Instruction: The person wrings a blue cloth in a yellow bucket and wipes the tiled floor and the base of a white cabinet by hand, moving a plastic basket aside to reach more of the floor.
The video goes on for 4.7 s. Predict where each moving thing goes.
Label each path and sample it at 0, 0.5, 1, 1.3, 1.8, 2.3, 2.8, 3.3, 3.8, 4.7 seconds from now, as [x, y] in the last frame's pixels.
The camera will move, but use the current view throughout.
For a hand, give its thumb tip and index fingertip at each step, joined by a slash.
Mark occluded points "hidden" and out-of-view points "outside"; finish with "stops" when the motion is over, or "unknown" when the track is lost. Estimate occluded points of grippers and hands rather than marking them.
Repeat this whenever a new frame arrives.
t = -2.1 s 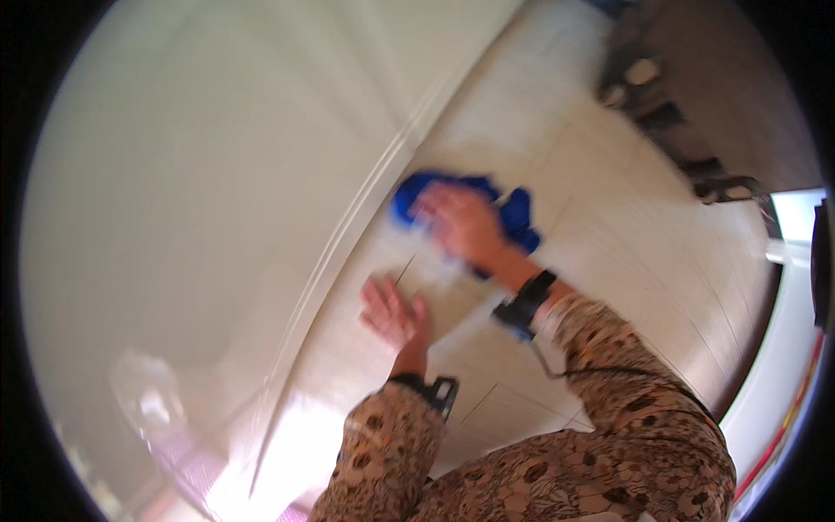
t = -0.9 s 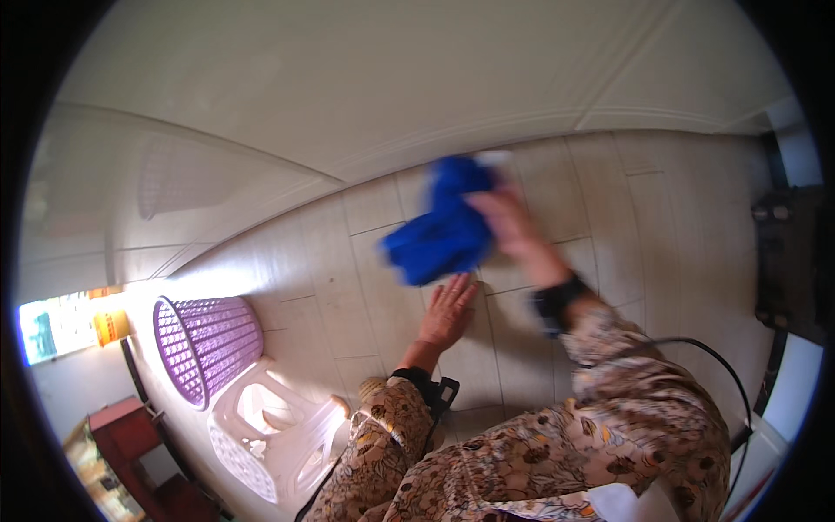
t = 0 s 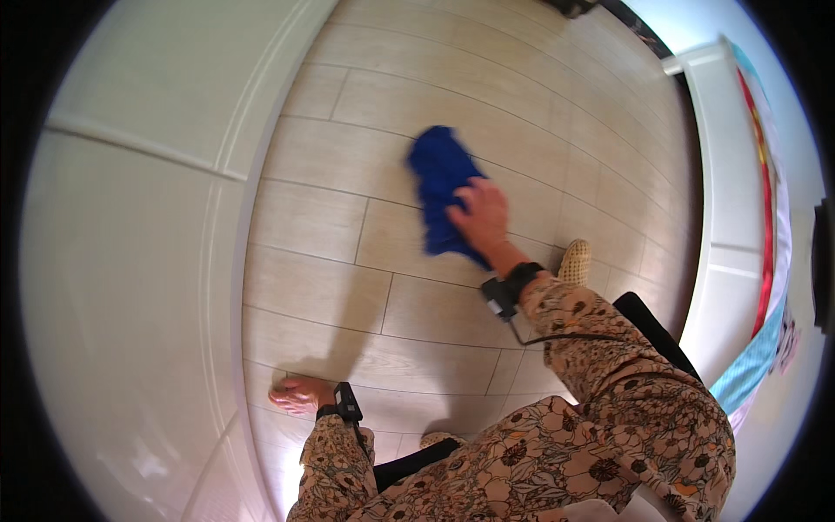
blue cloth: [446, 193] [418, 284] [611, 228] [614, 257] [523, 77] [644, 261] [615, 391] [668, 261] [624, 403] [603, 386]
left hand: [278, 383]/[272, 389] [278, 379]/[274, 384] [405, 210]/[374, 195] [481, 223]/[461, 202] [470, 236]/[450, 215] [462, 218]/[440, 198] [455, 212]/[434, 195] [432, 198]/[410, 181] [439, 197]/[418, 181] [432, 193]/[426, 191]
right hand: [454, 210]/[462, 193] [401, 323]/[402, 296] [612, 236]/[624, 232] [602, 249]/[616, 241] [512, 68]/[522, 53] [641, 255]/[655, 257] [628, 388]/[630, 392] [664, 253]/[675, 253] [623, 398]/[627, 407] [592, 388]/[602, 390]

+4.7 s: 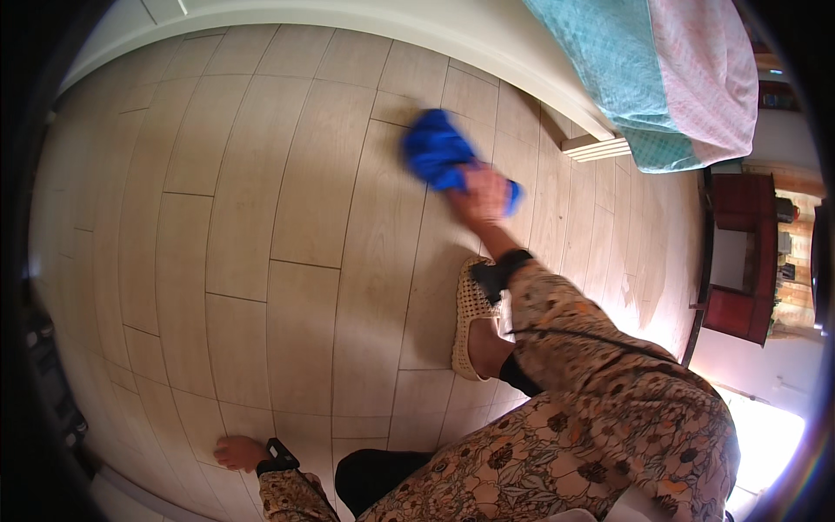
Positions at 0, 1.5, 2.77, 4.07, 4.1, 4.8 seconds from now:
blue cloth: [451, 162] [452, 356] [271, 146] [399, 455] [382, 445] [406, 491]
left hand: [222, 442]/[222, 448] [415, 489]/[390, 503] [477, 443]/[462, 440] [468, 500]/[458, 496] [468, 503]/[460, 499] outside/[469, 519]
right hand: [448, 186]/[458, 164] [468, 370]/[452, 359] [281, 138]/[277, 114] [388, 449]/[368, 444] [369, 444]/[348, 434] [403, 488]/[392, 490]

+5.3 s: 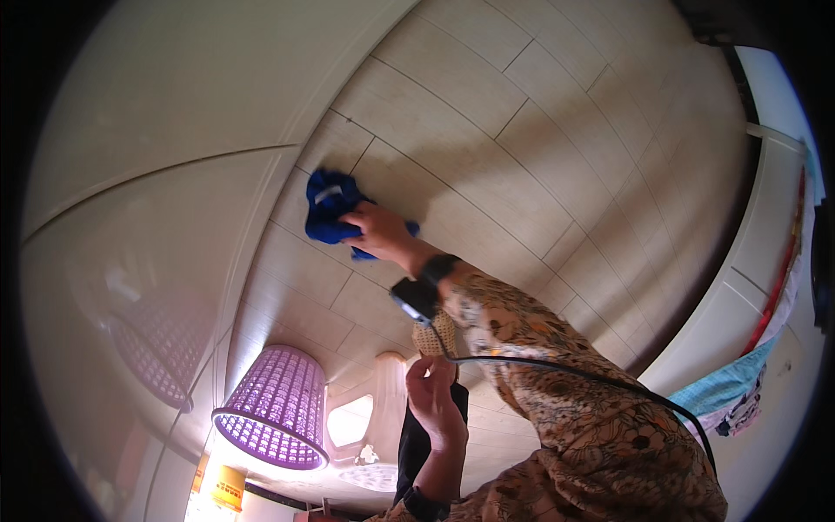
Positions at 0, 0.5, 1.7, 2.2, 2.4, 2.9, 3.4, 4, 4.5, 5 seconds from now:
blue cloth: [342, 210] [377, 183] [434, 128] [379, 278] [543, 256] [554, 339] [557, 340] [463, 201] [402, 372] [373, 306]
white plastic stool: [365, 424] [365, 424] [365, 424] [365, 424] [365, 424] [370, 409] [338, 500] [318, 477] stops
left hand: [442, 369]/[433, 360] [440, 380]/[433, 368] [448, 388]/[439, 377] [478, 396]/[468, 390] [495, 402]/[480, 394] [369, 388]/[346, 398] [345, 489]/[324, 495] [322, 467]/[310, 473] [410, 484]/[386, 470] [310, 459]/[315, 450]
right hand: [348, 240]/[345, 217] [383, 205]/[382, 186] [447, 131]/[462, 115] [390, 283]/[386, 263] [538, 271]/[543, 243] [558, 348]/[565, 329] [558, 349]/[567, 328] [428, 211]/[436, 183] [403, 368]/[395, 354] [377, 329]/[366, 323]

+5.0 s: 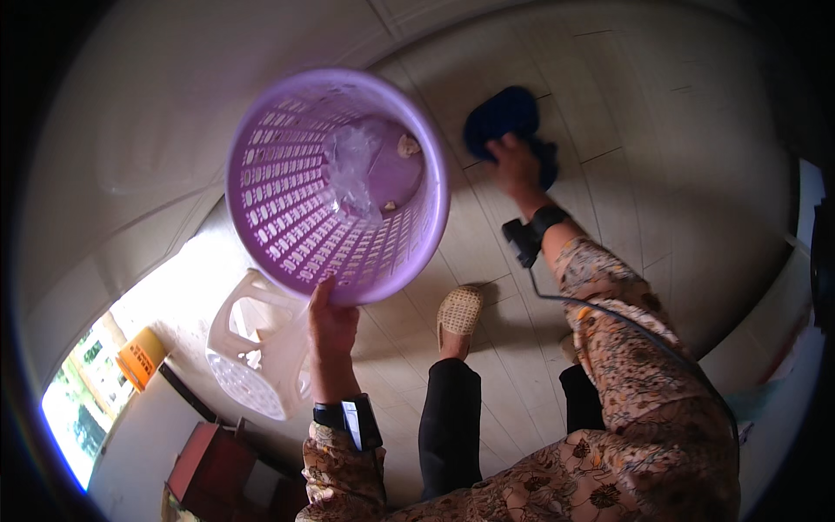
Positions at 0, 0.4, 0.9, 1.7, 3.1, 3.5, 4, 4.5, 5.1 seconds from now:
blue cloth: [509, 130] [487, 185] [470, 60] [514, 92] [579, 258] [608, 225] [572, 386] [535, 228] [630, 351]
purple plastic basket: [339, 185] [247, 272] [234, 262] stops
left hand: [322, 278]/[332, 272] [267, 341]/[267, 345] [271, 361]/[283, 347] [452, 314]/[437, 298] [524, 342]/[518, 325] [527, 345]/[523, 330] [557, 361]/[555, 348] [547, 343]/[545, 331] [552, 340]/[552, 330]
right hand: [492, 161]/[491, 145] [502, 168]/[511, 147] [430, 66]/[430, 51] [497, 94]/[513, 72] [541, 258]/[560, 244] [591, 221]/[606, 207] [569, 382]/[581, 383] [514, 233]/[523, 217] [632, 343]/[643, 347]

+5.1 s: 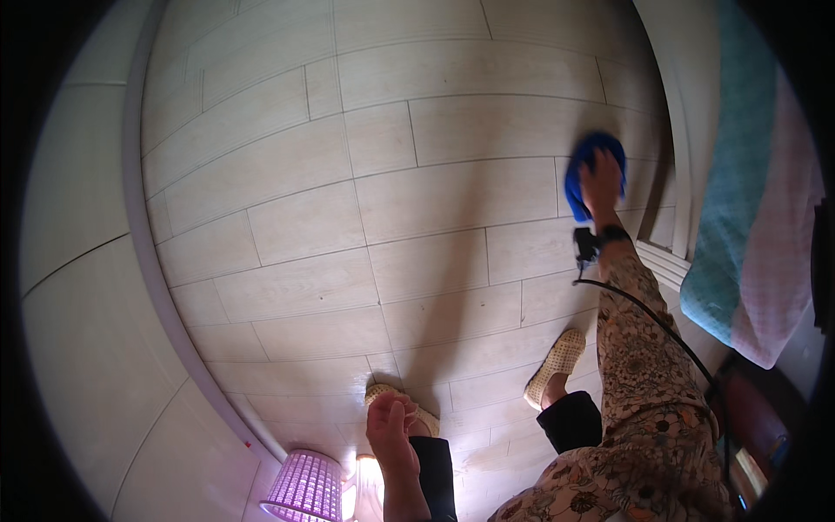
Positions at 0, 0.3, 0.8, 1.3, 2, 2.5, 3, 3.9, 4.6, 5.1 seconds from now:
blue cloth: [594, 172] [564, 116] [368, 338] [401, 178] [512, 196] [521, 336] [526, 391] [544, 392] [604, 254] [269, 282]
left hand: [395, 404]/[390, 394] [368, 409]/[364, 399] [371, 413]/[368, 402] [364, 435]/[360, 425] [406, 439]/[402, 427] [421, 434]/[417, 423] [460, 411]/[456, 402] [448, 398]/[445, 388] [431, 429]/[424, 418] [314, 456]/[313, 447]
right hand: [582, 164]/[596, 146] [540, 98]/[557, 83] [373, 373]/[370, 372] [392, 194]/[366, 176] [502, 212]/[487, 185] [526, 345]/[519, 330] [521, 410]/[514, 405] [545, 392]/[534, 387] [593, 254]/[609, 233] [260, 295]/[251, 279]

